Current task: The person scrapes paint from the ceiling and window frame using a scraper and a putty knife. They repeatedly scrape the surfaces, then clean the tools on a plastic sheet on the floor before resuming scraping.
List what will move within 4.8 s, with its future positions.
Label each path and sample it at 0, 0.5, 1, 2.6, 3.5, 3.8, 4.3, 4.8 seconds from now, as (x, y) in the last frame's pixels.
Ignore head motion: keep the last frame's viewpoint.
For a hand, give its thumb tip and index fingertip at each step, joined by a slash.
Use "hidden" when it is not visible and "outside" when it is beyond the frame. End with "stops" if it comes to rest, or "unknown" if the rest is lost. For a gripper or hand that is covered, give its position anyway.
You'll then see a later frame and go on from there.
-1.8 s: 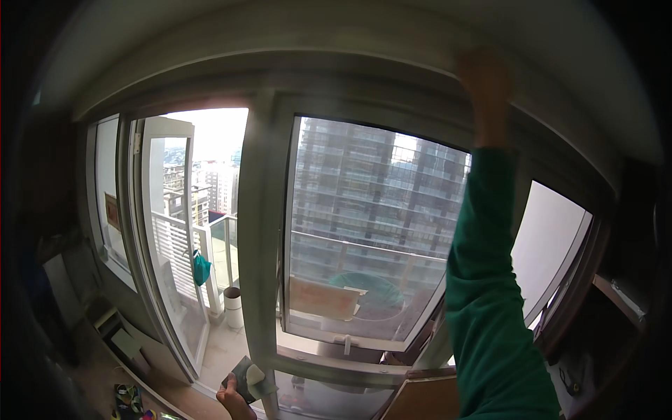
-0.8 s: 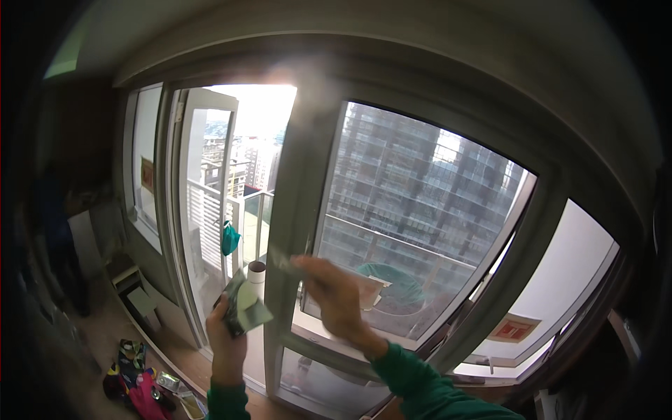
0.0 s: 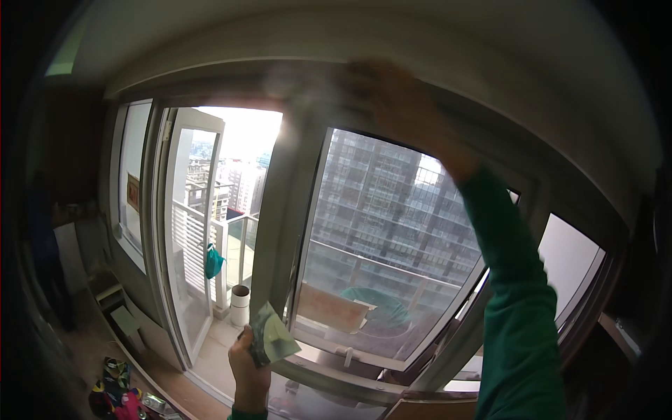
wide metal scraper blade with putty lump: (271, 336) (284, 360) (293, 360) (386, 318) (386, 331) (394, 326) (399, 346) (396, 327)
flat metal putty knife with black grip: (352, 80) (449, 93) (523, 117) (419, 345) (415, 363) (408, 354) (424, 341) (413, 341)
left hand: (246, 327)/(258, 320) (250, 354)/(260, 348) (272, 348)/(286, 343) (371, 305)/(379, 307) (371, 318)/(378, 319) (394, 338)/(393, 331) (405, 352)/(404, 351) (391, 332)/(397, 333)
right hand: (369, 97)/(339, 79) (375, 37)/(369, 36) (531, 117)/(523, 114) (426, 344)/(425, 334) (418, 357)/(412, 358) (423, 347)/(418, 347) (432, 335)/(430, 336) (412, 353)/(415, 341)

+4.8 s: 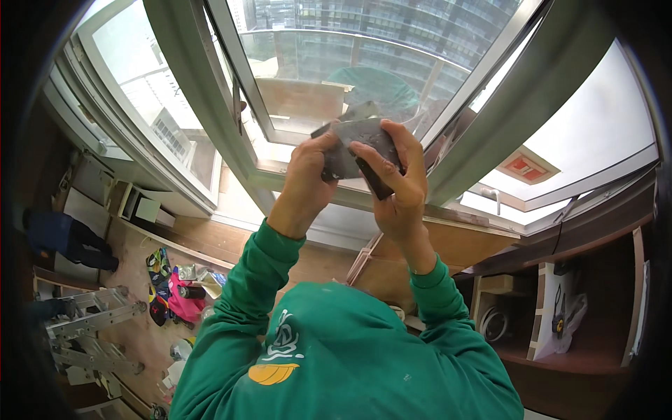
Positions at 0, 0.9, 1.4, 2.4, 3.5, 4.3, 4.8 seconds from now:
wide metal scraper blade with putty lump: (342, 118) (349, 120) (305, 129) (330, 154) (325, 160) (316, 170) (301, 121)
flat metal putty knife with black grip: (362, 145) (388, 158) hidden hidden hidden hidden (555, 87)
left hand: (335, 127)/(347, 126) (331, 104)/(341, 114) (280, 119)/(285, 111) (316, 147)/(322, 136) (316, 162)/(319, 146) (304, 163)/(311, 158) (285, 107)/(302, 99)
right hand: (367, 164)/(360, 145) (403, 182)/(373, 155) unknown

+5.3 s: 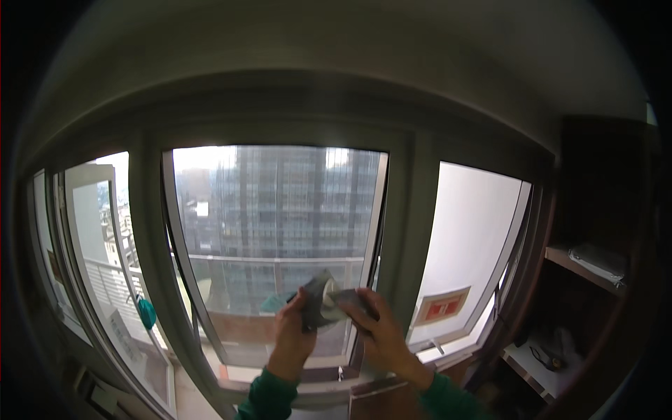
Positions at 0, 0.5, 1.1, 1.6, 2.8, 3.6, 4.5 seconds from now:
wide metal scraper blade with putty lump: (318, 300) (304, 282) (263, 296) (282, 349) (258, 374) (269, 380) (273, 386)
flat metal putty knife with black grip: (350, 302) (357, 289) (421, 225) (441, 77) (290, 42) (445, 101) hidden
left hand: (301, 287)/(314, 286) (277, 266)/(288, 271) (233, 289)/(247, 286) (261, 337)/(270, 339) (244, 373)/(242, 363) (255, 379)/(256, 369) (254, 380)/(261, 376)
right hand: (360, 324)/(343, 303) (377, 310)/(358, 295) (427, 242)/(423, 219) (447, 95)/(446, 74) (297, 55)/(308, 49) (447, 129)/(440, 105) (238, 38)/(247, 35)

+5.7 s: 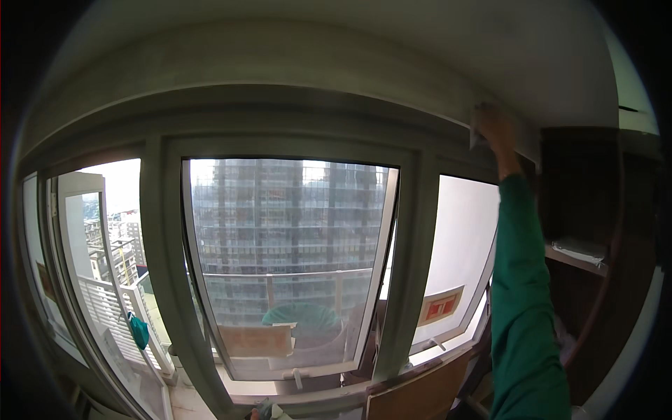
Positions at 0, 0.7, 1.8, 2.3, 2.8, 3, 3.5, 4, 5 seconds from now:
wide metal scraper blade with putty lump: (269, 411) (264, 387) (368, 303) (380, 284) (437, 250) (445, 252) (444, 251) (405, 244) (416, 251)
flat metal putty knife with black grip: (476, 128) (251, 163) hidden (447, 298) (489, 272) (486, 272) (452, 293) (544, 225) (543, 140)
left hand: (261, 403)/(268, 403) (239, 380)/(251, 375) (348, 294)/(353, 291) (364, 267)/(373, 268) (427, 229)/(426, 239) (441, 236)/(434, 240) (436, 239)/(433, 242) (399, 227)/(403, 227) (411, 232)/(411, 235)
right hand: (476, 111)/(477, 110) (249, 174)/(257, 174) (404, 325)/(399, 312) (451, 310)/(450, 295) (491, 291)/(491, 271) (489, 290)/(484, 269) (461, 307)/(449, 290) (551, 226)/(544, 223) (544, 133)/(542, 132)

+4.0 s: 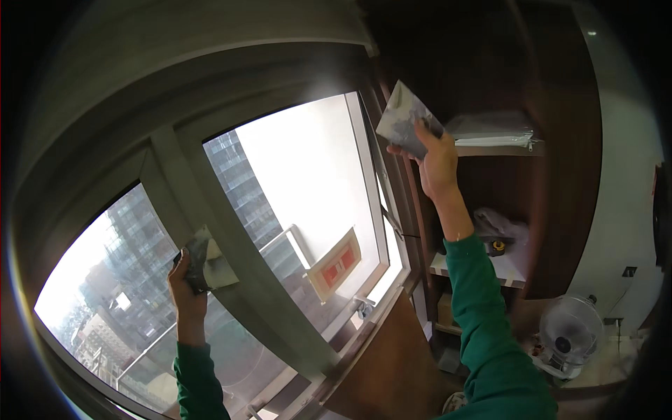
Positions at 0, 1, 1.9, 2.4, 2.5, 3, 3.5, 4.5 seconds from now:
wide metal scraper blade with putty lump: (207, 262) (227, 259) (230, 261) (233, 266) (228, 280) outside outside hidden
flat metal putty knife with black grip: (407, 121) (372, 11) outside (269, 79) (248, 120) (198, 374) outside outside
left hand: (184, 249)/(193, 242) (206, 242)/(211, 243) (207, 242)/(212, 241) (212, 248)/(219, 249) (207, 263)/(216, 262) outside/(188, 418) unknown
right hand: (420, 118)/(405, 117) (370, 2)/(367, 2) outside outside outside (204, 365)/(192, 354) outside unknown

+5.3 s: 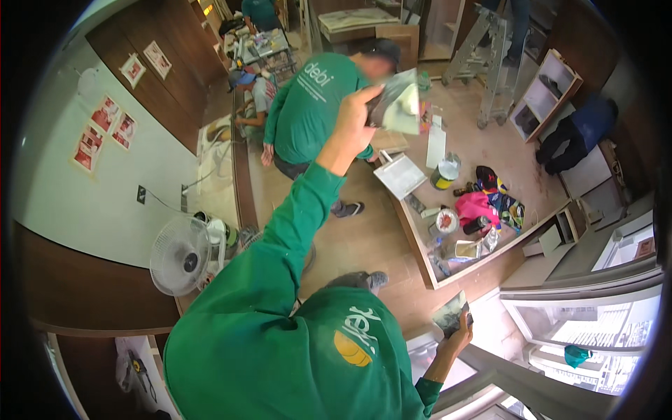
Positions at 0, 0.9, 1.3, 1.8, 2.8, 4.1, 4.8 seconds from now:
wide metal scraper blade with putty lump: (397, 103) (437, 199) (476, 209) (482, 254) (453, 238) (459, 274) (438, 238)
flat metal putty knife with black grip: (452, 315) (462, 294) (483, 258) (494, 278) (472, 261) (457, 326) (454, 300)
left hand: (380, 89)/(392, 89) (432, 195)/(438, 191) (465, 227)/(471, 214) (466, 270)/(466, 265) (450, 222)/(456, 227) (465, 242)/(468, 257) (439, 228)/(441, 231)
right hand: (467, 313)/(465, 308) (476, 293)/(472, 290) (497, 259)/(494, 258) (505, 278)/(505, 280) (467, 271)/(471, 253) (460, 326)/(463, 319) (460, 302)/(459, 299)

